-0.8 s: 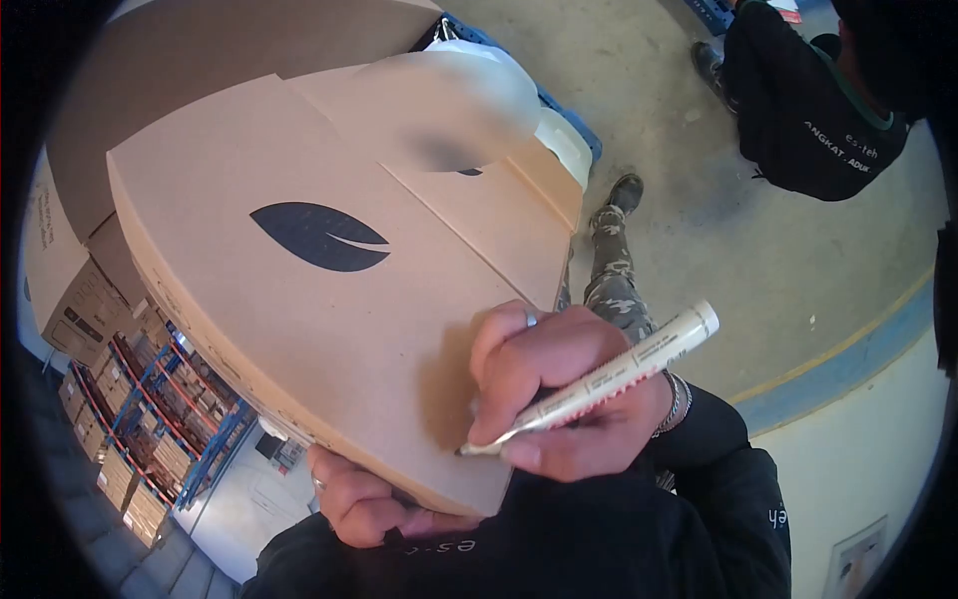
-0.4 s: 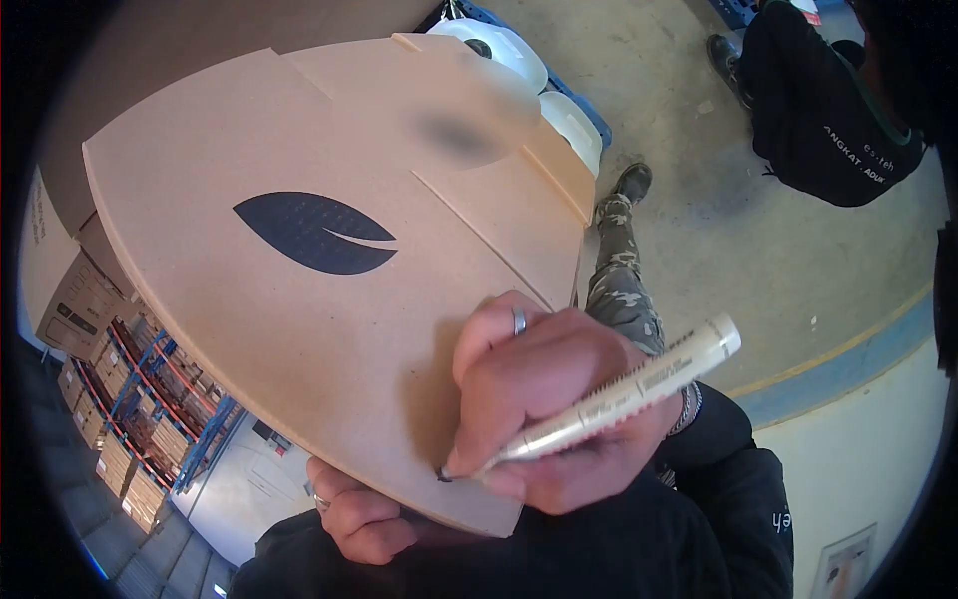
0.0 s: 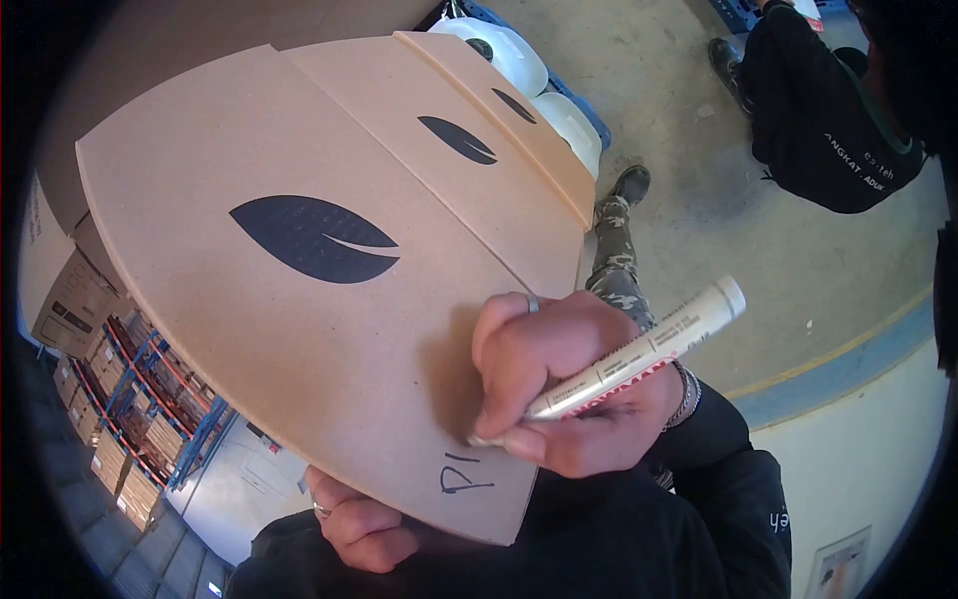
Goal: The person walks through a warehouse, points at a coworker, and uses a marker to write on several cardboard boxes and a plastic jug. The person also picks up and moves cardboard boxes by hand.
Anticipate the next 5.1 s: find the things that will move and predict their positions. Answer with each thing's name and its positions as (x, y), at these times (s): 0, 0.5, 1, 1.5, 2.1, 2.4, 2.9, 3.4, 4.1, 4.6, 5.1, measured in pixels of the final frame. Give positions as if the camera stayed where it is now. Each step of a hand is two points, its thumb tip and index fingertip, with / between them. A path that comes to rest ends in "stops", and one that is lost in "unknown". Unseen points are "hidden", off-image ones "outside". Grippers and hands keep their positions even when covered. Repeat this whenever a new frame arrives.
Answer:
white marker pen: (617, 368) (621, 355) (617, 281) (593, 262) (584, 239) (583, 230) (576, 207) (635, 372) (623, 324) (621, 298) (617, 210)
flattened cardboard box with leaf logos: (356, 255) (361, 253) (359, 254) (356, 255) (356, 254) (355, 255) (356, 254) hidden hidden hidden (337, 259)
left hand: (398, 508)/(390, 499) (379, 489)/(378, 489) (405, 509)/(403, 515) (410, 508)/(392, 532) (421, 506)/(404, 535) (424, 522)/(404, 528) (432, 542)/(405, 535) unknown
right hand: (525, 441)/(514, 434) (526, 412)/(518, 407) (537, 339)/(523, 334) (518, 328)/(512, 320) (515, 291)/(508, 287) (514, 271)/(509, 271) (515, 243)/(512, 248) (572, 427)/(559, 421) (565, 378)/(553, 374) (563, 343)/(550, 342) (583, 215)/(571, 220)

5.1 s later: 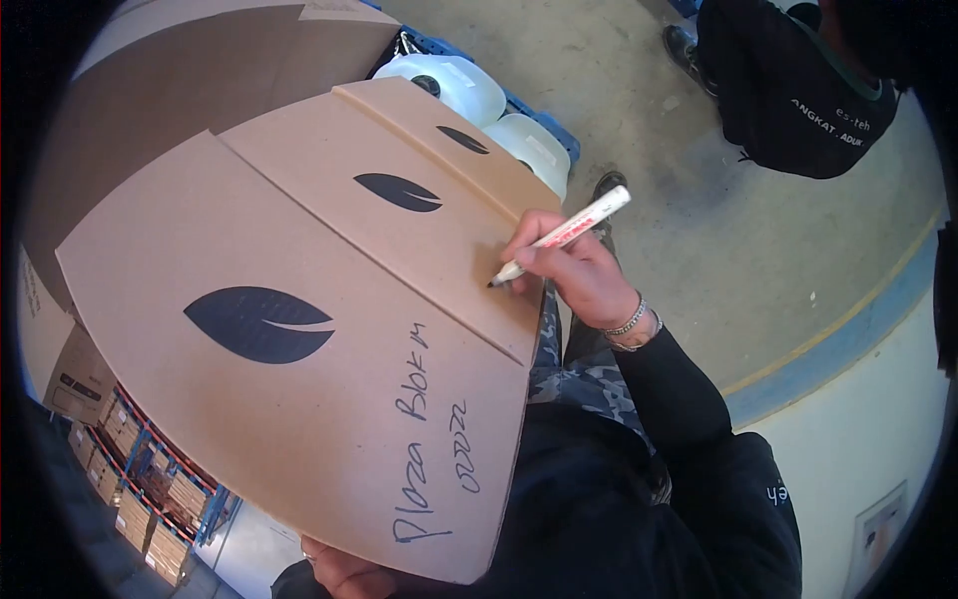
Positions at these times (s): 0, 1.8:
white marker pen: (561, 237) (561, 209)
right hand: (525, 250)/(514, 257) (525, 226)/(520, 238)

